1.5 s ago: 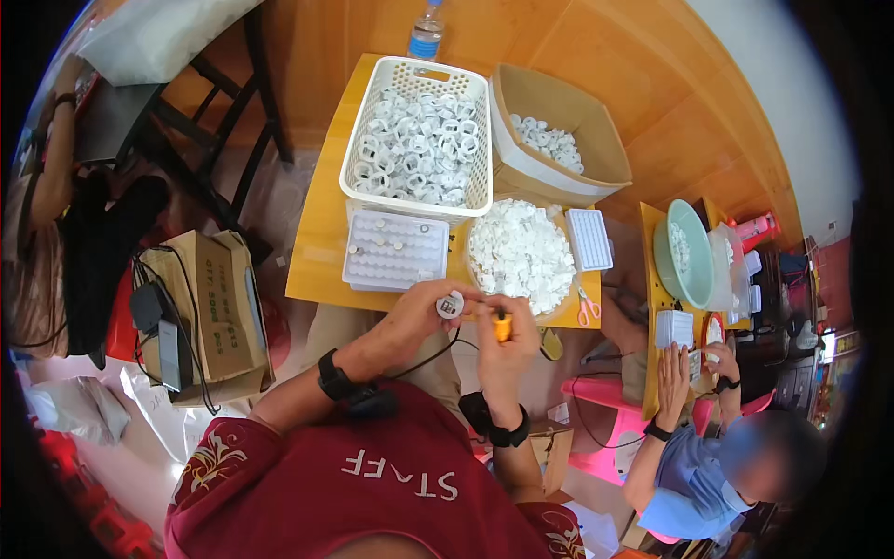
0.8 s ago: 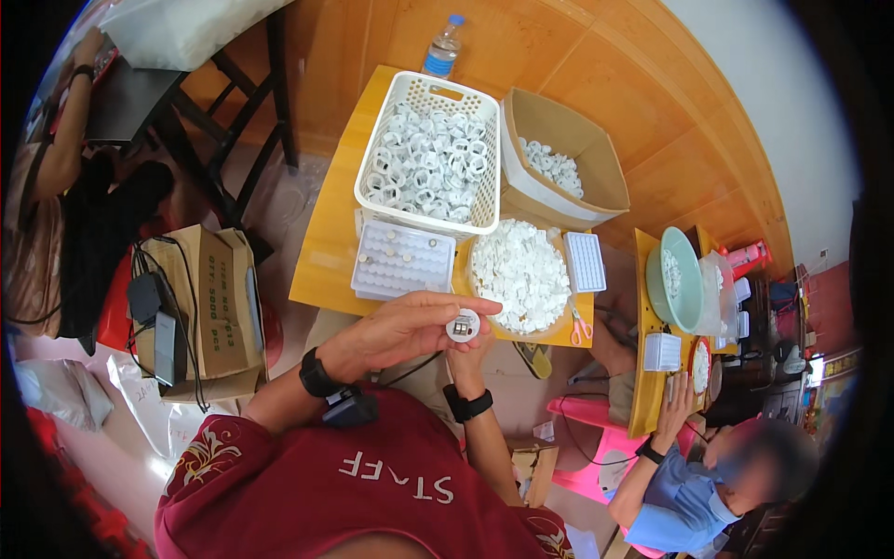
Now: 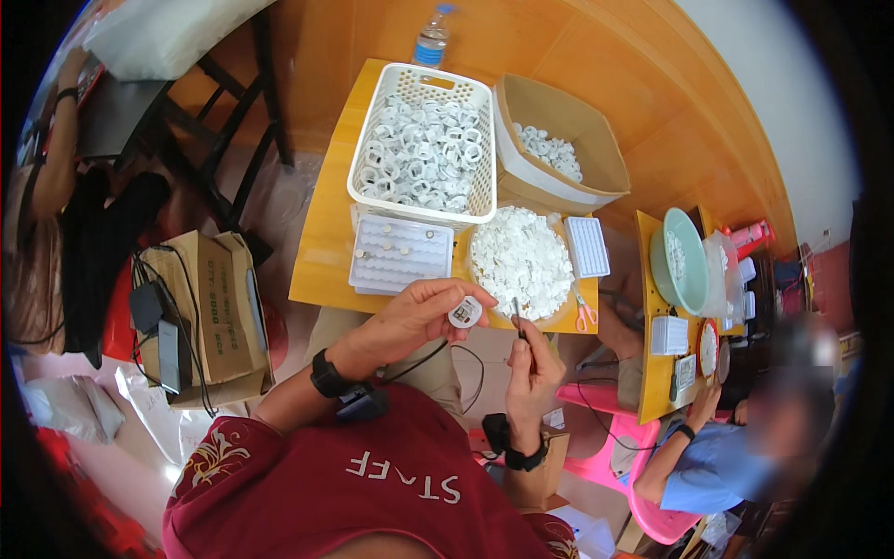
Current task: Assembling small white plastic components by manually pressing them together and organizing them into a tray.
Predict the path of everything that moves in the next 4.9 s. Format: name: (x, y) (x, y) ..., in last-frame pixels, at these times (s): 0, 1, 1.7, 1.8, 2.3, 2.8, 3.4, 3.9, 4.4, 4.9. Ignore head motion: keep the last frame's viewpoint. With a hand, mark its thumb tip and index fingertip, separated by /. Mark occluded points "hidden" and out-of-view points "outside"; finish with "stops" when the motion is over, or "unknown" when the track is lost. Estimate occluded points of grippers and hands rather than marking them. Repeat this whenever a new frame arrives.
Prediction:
orange-handled screwdriver: (521, 330) (506, 346) (494, 338) (494, 339) (492, 337) (495, 344) stops
right hand: (519, 340)/(524, 321) (508, 359)/(514, 335) (491, 350)/(502, 329) (490, 349)/(502, 328) (487, 349)/(500, 325) (495, 357)/(505, 334) (494, 356)/(504, 335) (503, 358)/(512, 335) stops

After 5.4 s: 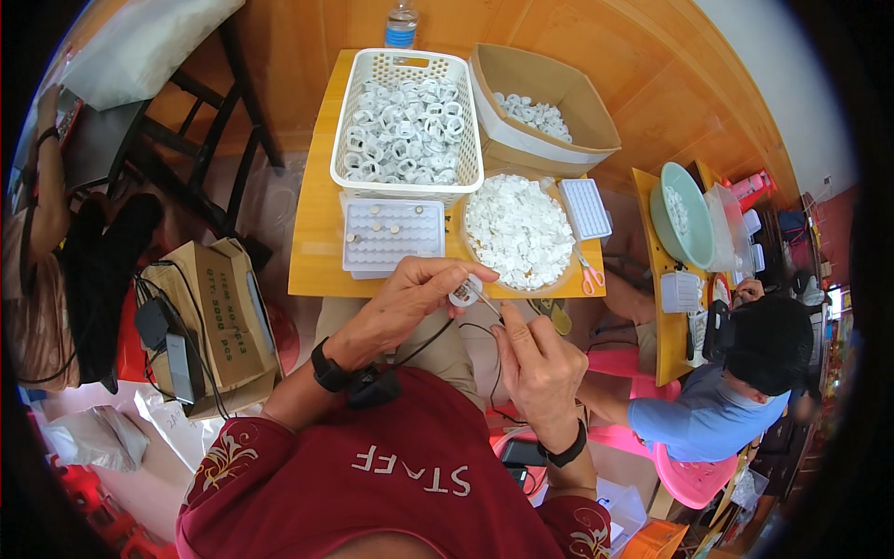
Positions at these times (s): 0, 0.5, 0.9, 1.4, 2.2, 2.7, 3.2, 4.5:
round white plastic housing: (465, 291) (461, 292) (462, 293) (461, 299) (466, 302) (465, 292) (449, 286) (334, 333)
orange-handled screwdriver: (501, 317) (503, 322) (502, 324) (508, 332) (500, 327) (499, 319) (520, 315) (579, 248)
left hand: (464, 267)/(490, 279) (459, 269)/(487, 282) (460, 269)/(487, 281) (457, 276)/(487, 284) (469, 295)/(491, 294) (464, 280)/(487, 277) (442, 268)/(469, 269) (318, 319)/(341, 311)
right hand: (500, 332)/(509, 304) (503, 336)/(510, 311) (504, 340)/(510, 315) (510, 345)/(515, 322) (509, 343)/(510, 321) (500, 332)/(508, 310) (526, 329)/(526, 312) (580, 253)/(584, 245)

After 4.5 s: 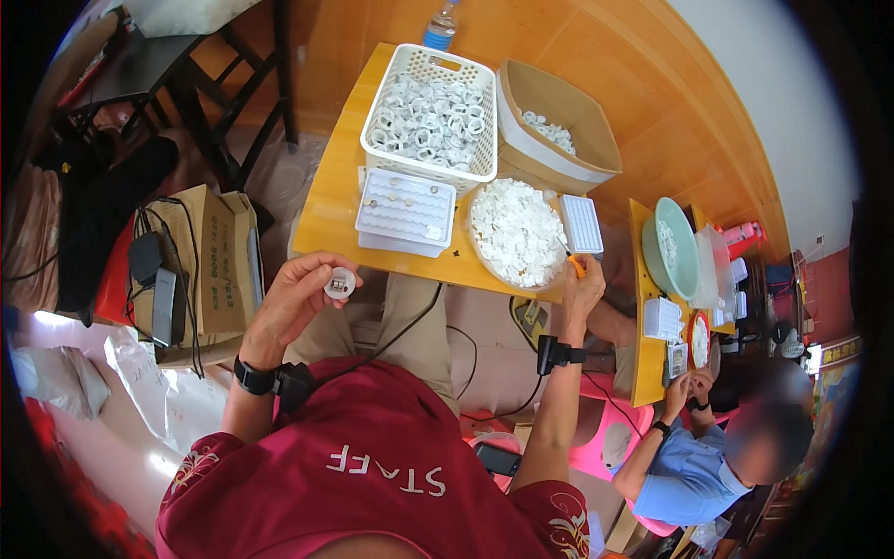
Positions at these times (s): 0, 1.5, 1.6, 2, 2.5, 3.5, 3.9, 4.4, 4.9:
round white plastic housing: (339, 284) (386, 276) (388, 275) (402, 271) (425, 268) (426, 263) (439, 256) (462, 254) (470, 253)
tiny black component: hidden hidden hidden hidden (518, 270) (519, 251) (510, 251) (494, 251) (499, 253)
left hand: (327, 266)/(350, 265) (377, 257)/(397, 261) (379, 257)/(399, 261) (395, 251)/(412, 259) (422, 246)/(438, 258) (421, 245)/(439, 254) (436, 235)/(453, 247) (453, 230)/(478, 242) (462, 237)/(480, 243)
right hand: (574, 266)/(579, 260) (456, 261)/(462, 256) (455, 261)/(462, 256) (458, 273)/(461, 272) (515, 272)/(516, 264) (524, 255)/(527, 247) (512, 256)/(516, 240) (495, 256)/(497, 244) (500, 256)/(503, 250)

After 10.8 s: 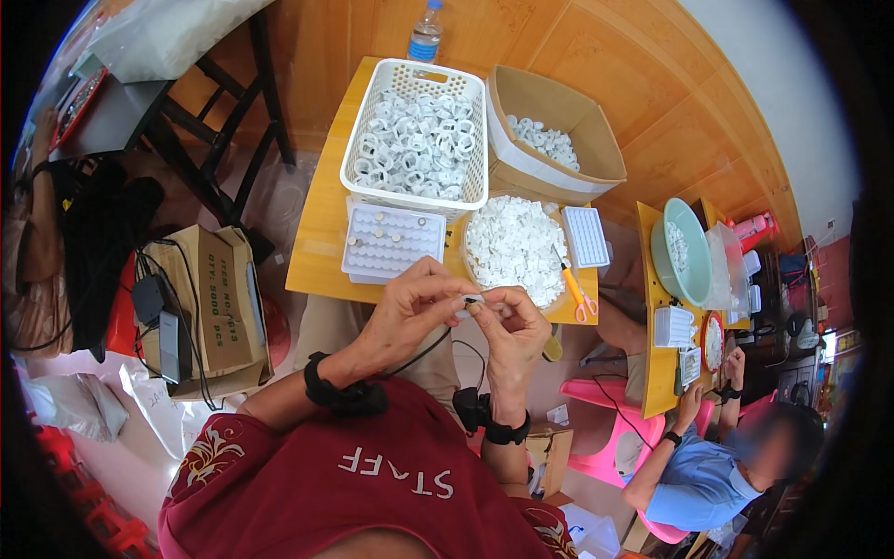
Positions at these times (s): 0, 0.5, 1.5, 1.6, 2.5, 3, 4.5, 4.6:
left hand: (461, 302)/(476, 291) (456, 306)/(465, 298) (453, 305)/(458, 296) (452, 303)/(459, 294) (451, 311)/(467, 300) (451, 300)/(457, 287) (437, 295)/(452, 290) (436, 296)/(453, 294)

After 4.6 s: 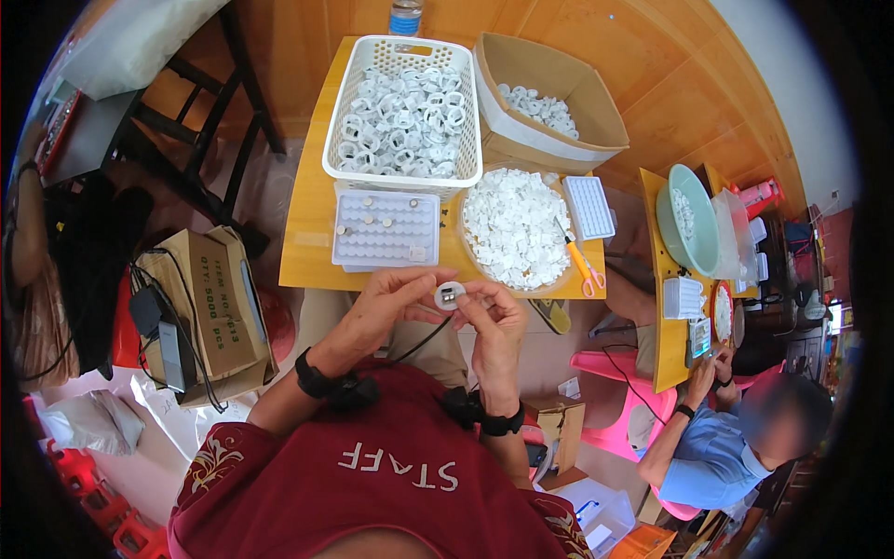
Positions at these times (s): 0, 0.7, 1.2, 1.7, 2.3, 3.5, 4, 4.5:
round white plastic housing: (450, 295) (410, 298) (413, 299) (417, 301) (418, 301) (438, 288) (439, 290) (445, 287)
small white plastic cover: hidden hidden (515, 261) (503, 256) (500, 264) (441, 289) (439, 289) (447, 287)
left hand: (433, 283)/(451, 278) (395, 287)/(417, 280) (399, 288)/(420, 282) (402, 288)/(425, 284) (404, 288)/(427, 283) (423, 286)/(443, 272) (427, 285)/(445, 272) (438, 282)/(450, 272)
right hand: (464, 297)/(467, 285) (512, 272)/(513, 263) (514, 262)/(513, 256) (509, 262)/(507, 247) (505, 266)/(499, 254) (448, 296)/(450, 285) (447, 295)/(444, 282) (455, 294)/(461, 280)

